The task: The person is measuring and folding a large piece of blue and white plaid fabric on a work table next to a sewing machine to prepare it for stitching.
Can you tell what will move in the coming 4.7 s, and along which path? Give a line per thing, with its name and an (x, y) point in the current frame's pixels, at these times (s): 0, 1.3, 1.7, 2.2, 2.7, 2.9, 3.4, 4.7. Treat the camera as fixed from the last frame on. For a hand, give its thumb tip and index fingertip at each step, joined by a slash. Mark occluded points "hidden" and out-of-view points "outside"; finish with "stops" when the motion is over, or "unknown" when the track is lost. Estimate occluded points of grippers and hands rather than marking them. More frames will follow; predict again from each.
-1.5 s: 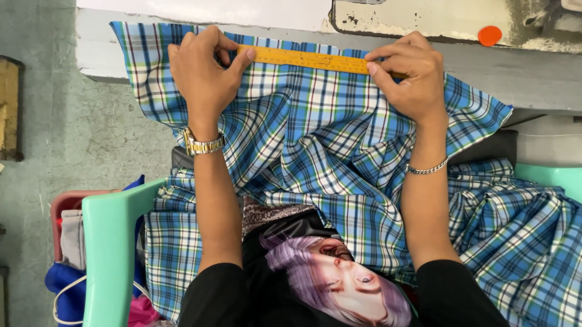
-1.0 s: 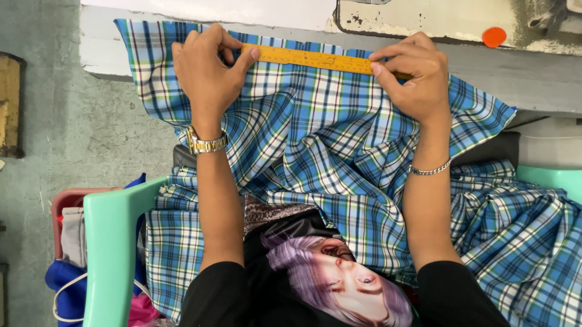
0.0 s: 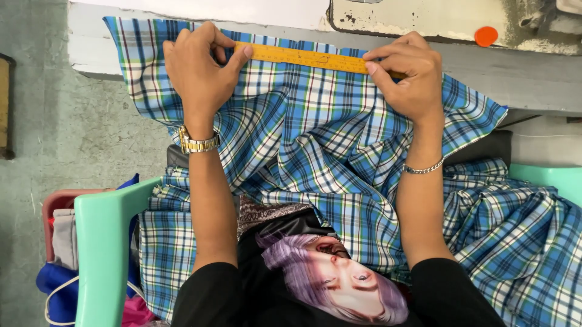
round orange tailor's chalk: (486, 36) (480, 34) (433, 34) (237, 39) (239, 38) (239, 38) hidden (243, 19)
left hand: (250, 40)/(228, 57) (255, 42)/(227, 61) (256, 42)/(228, 58) (251, 39)/(226, 59) (250, 42)/(228, 59) (251, 43)/(228, 60) (252, 49)/(226, 63) (253, 52)/(226, 65)
right hand: (368, 60)/(366, 71) (470, 42)/(490, 27) (426, 31)/(427, 27) (252, 33)/(240, 39) (241, 36)/(247, 41) (241, 36)/(248, 42) (258, 39)/(260, 42) (257, 20)/(250, 23)

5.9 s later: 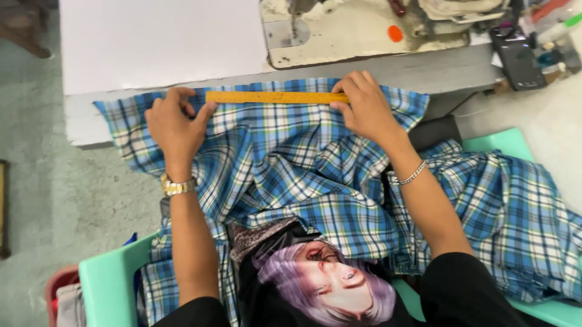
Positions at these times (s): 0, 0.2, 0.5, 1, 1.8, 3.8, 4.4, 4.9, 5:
yellow ruler: (284, 97) (319, 91) (394, 46) (392, 38) (392, 38) (392, 38) (407, 43) (375, 76) (369, 89)
left hand: (214, 107)/(192, 100) (218, 107)/(210, 97) (244, 88)/(236, 61) (281, 41)/(284, 22) (276, 48)/(296, 50) (263, 9)/(259, 12) (182, 121)/(174, 115) (153, 91)/(145, 101) (138, 104)/(130, 109)
right hand: (331, 106)/(335, 95) (364, 110)/(369, 103) (412, 84)/(410, 79) (318, 62)/(327, 34) (298, 59)/(300, 29) (383, 68)/(382, 59) (420, 58)/(424, 54) (378, 90)/(394, 81) (372, 106)/(392, 86)

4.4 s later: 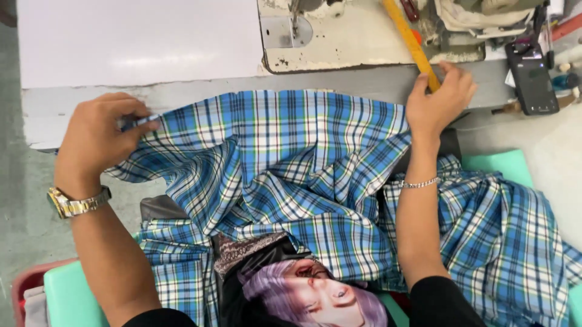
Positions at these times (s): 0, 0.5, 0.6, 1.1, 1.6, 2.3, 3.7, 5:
blue and white plaid fabric: (277, 173) (265, 171) (265, 173) (243, 194) (252, 172) (245, 170) (256, 181) (256, 181)
yellow ruler: (416, 53) (379, 87) (370, 101) (513, 99) (397, 63) (269, 109) (300, 107) (298, 110)
left hand: (158, 128)/(148, 120) (124, 89)/(114, 100) (105, 104)/(96, 110) outside (73, 109)/(68, 108) (172, 91)/(185, 90) (226, 118)/(222, 115) (235, 116)/(221, 116)
right hand: (429, 70)/(434, 66) (381, 104)/(398, 93) (372, 120)/(395, 99) (469, 79)/(475, 93) (409, 81)/(413, 81) (305, 116)/(299, 97) (333, 109)/(327, 98) (329, 111)/(334, 108)

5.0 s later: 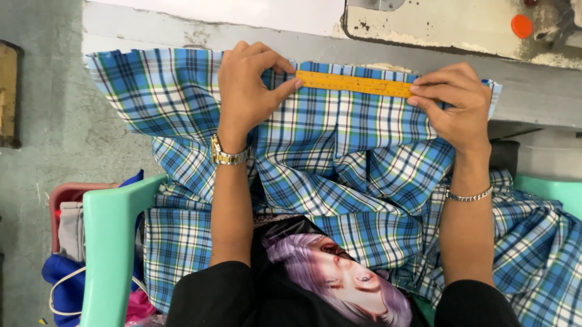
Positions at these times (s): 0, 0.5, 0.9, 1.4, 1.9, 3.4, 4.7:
blue and white plaid fabric: (311, 154) (311, 154) (311, 154) (311, 154) (311, 154) (286, 156) (286, 154)
yellow ruler: (375, 87) (375, 87) (376, 88) (375, 88) (374, 88) (294, 90) (269, 81)
left hand: (305, 78)/(291, 74) (305, 78)/(293, 76) (305, 78)/(294, 73) (305, 79)/(291, 76) (305, 80)/(290, 78) (171, 56)/(162, 58) (158, 43)/(151, 47)
right hand: (405, 96)/(412, 93) (406, 95)/(413, 93) (406, 97)/(413, 94) (405, 96)/(412, 96) (406, 95)/(413, 95) (334, 100)/(338, 91) (313, 88)/(313, 89)

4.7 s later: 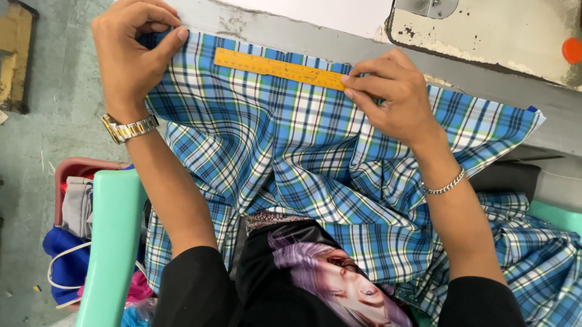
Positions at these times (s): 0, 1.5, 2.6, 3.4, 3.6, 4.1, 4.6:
left hand: (186, 21)/(178, 25) (178, 20)/(182, 21) (216, 52)/(209, 53) stops

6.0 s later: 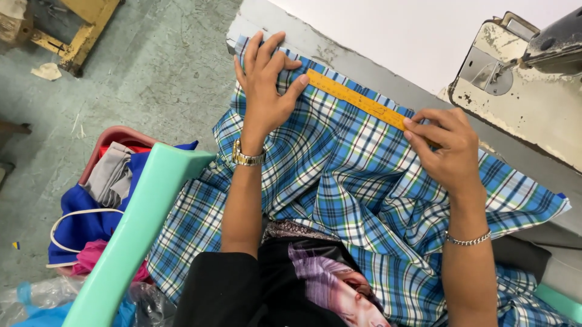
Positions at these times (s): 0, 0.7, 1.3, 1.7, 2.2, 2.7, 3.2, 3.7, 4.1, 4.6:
yellow ruler: (373, 109) (376, 108) (438, 148) (453, 157) (454, 157) (458, 159) stops
left hand: (308, 77)/(299, 76) (309, 79)/(298, 73) (301, 79)/(307, 68) (389, 117)/(385, 112) (391, 120)/(389, 119) (389, 123)/(389, 120) (389, 123)/(383, 124) (389, 121)/(383, 121) (394, 123)/(383, 122) (470, 163)/(468, 158)
right hand: (406, 129)/(404, 127) (412, 132)/(417, 115) (494, 174)/(483, 170) (503, 180)/(491, 178) (500, 176)/(492, 171) (497, 176)/(495, 171) (501, 175)/(501, 171) (505, 180)/(507, 179) (505, 181)/(506, 181) (508, 179)/(515, 177)

